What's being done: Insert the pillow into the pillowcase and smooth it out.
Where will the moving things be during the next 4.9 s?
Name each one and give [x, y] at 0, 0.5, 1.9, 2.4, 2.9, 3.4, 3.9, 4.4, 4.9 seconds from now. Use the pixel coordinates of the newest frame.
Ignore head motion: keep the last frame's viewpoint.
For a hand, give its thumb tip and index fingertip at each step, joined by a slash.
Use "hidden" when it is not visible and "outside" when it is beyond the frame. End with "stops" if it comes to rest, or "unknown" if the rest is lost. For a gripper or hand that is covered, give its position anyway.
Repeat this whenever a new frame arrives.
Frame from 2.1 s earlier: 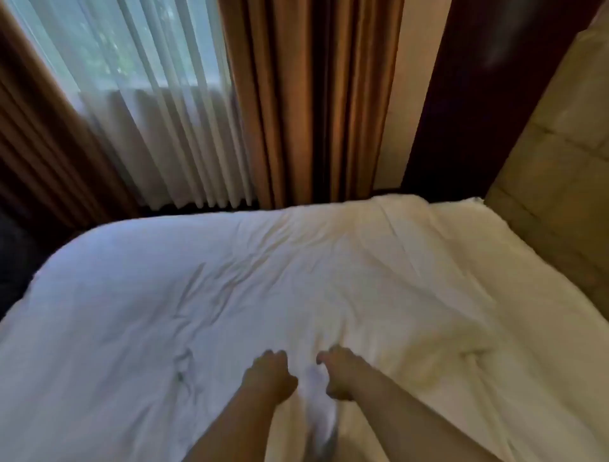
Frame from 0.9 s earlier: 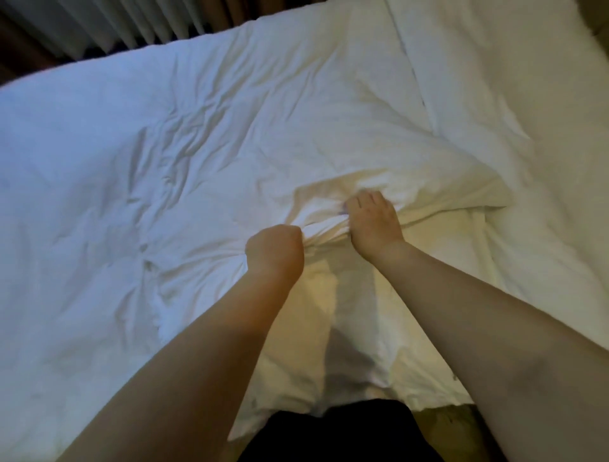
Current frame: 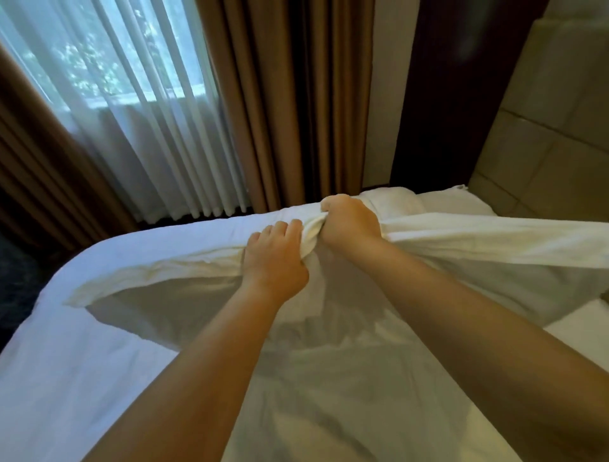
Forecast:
white pillow: [319, 286] [324, 319] [316, 355] [316, 355] [307, 358] [300, 361] [256, 374] [237, 396] [268, 406]
left hand: [295, 256]/[297, 234] [334, 245]/[341, 238] [357, 337]/[359, 323] [414, 309]/[415, 303] [429, 320]/[444, 312] [420, 334]/[420, 331] [315, 355]/[331, 338] [222, 318]/[187, 286] [255, 363]/[249, 360]
right hand: [327, 218]/[322, 224] [393, 247]/[366, 237] [450, 370]/[455, 358] [485, 329]/[486, 324] [442, 315]/[442, 329] [423, 336]/[430, 334] [310, 364]/[321, 356] [192, 396]/[198, 396] [252, 438]/[280, 408]

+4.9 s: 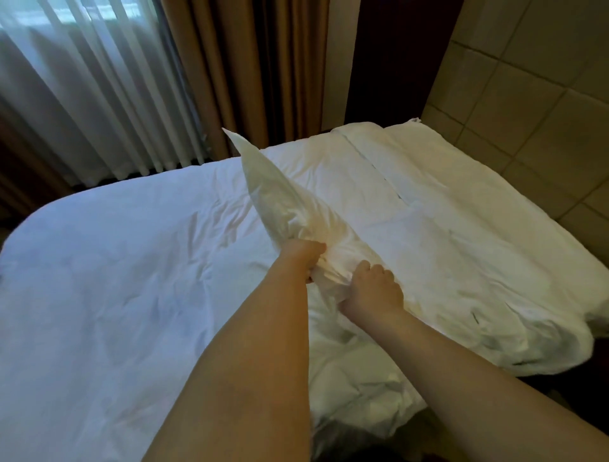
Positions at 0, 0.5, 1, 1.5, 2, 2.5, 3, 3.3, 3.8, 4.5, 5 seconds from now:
white pillow: [309, 305] [374, 247] [478, 129] [539, 63] [510, 78] [477, 81] [452, 122] [456, 126] [462, 131] stops
left hand: [330, 245]/[316, 250] [485, 101]/[467, 104] outside outside outside outside [511, 16]/[506, 23] [508, 20]/[511, 23] [521, 60]/[512, 65] [475, 120]/[465, 123] [442, 166]/[435, 170]
right hand: [346, 295]/[360, 272] [515, 163]/[512, 168] outside outside outside outside [534, 21]/[528, 26] [528, 32]/[528, 35] [538, 44]/[534, 42] [511, 64]/[510, 60] [470, 168]/[464, 164]

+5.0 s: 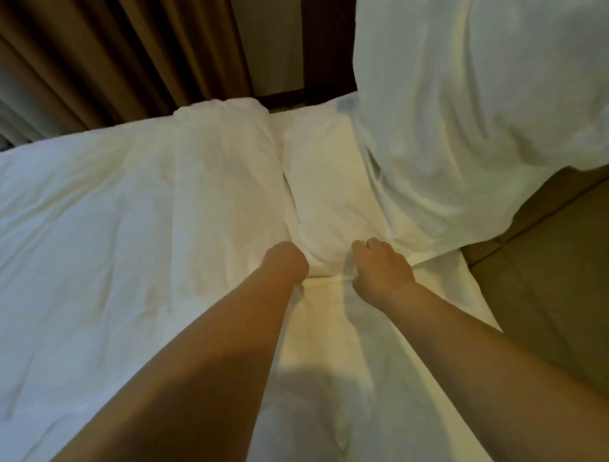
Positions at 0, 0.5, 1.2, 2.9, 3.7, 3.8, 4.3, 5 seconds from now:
white pillow: [428, 152] [412, 157] [413, 153] [374, 62] [429, 119] [437, 109] [423, 141] [406, 170]
left hand: [297, 252]/[290, 253] [303, 213]/[300, 216] [269, 277]/[271, 280] outside [472, 30]/[450, 16] [444, 57]/[424, 56] [276, 263]/[271, 267] [273, 273]/[262, 279]
right hand: [362, 271]/[356, 253] [345, 256]/[348, 236] [326, 280]/[326, 271] unknown

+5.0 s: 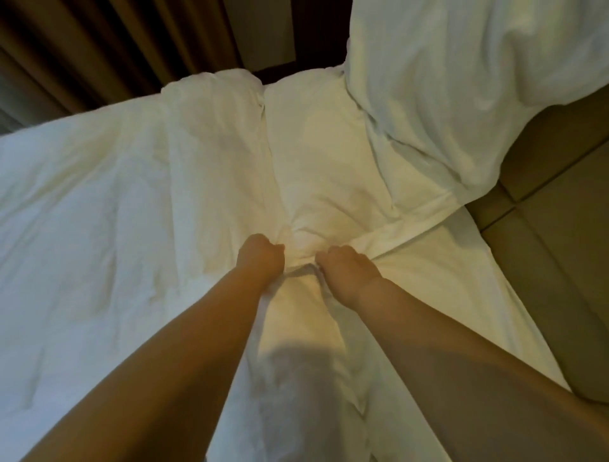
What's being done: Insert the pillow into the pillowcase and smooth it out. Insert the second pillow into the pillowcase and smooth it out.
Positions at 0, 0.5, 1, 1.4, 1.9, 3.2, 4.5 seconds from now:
white pillow: [414, 129] [427, 90] stops
left hand: [280, 246]/[269, 253] [196, 403]/[204, 381] outside unknown
right hand: [324, 263]/[321, 260] [290, 396]/[294, 375] unknown

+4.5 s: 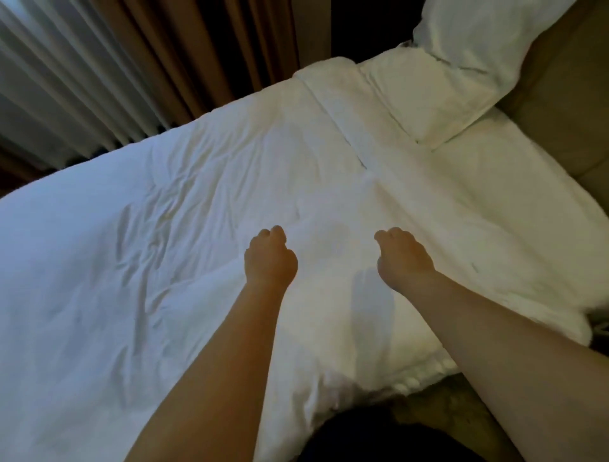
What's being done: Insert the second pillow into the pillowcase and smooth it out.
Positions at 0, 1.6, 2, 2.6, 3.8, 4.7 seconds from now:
white pillow: [319, 300] [360, 274] [329, 326] outside hidden outside
right hand: [390, 252]/[380, 238] [428, 273]/[423, 269] [385, 318]/[405, 309] [435, 303]/[493, 334] unknown

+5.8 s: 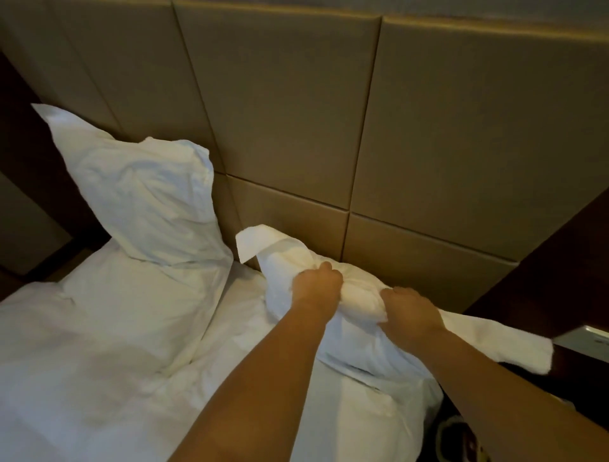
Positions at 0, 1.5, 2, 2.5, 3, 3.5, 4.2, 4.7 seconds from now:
white pillow: [357, 357] outside [341, 342] [348, 299] [349, 292] [365, 302] [407, 314] [462, 409]
left hand: [331, 301]/[332, 273] outside [295, 204]/[277, 191] [323, 218]/[328, 189] [295, 176]/[285, 162] [417, 214]/[411, 201] [427, 205]/[433, 180] [429, 374]/[406, 339]

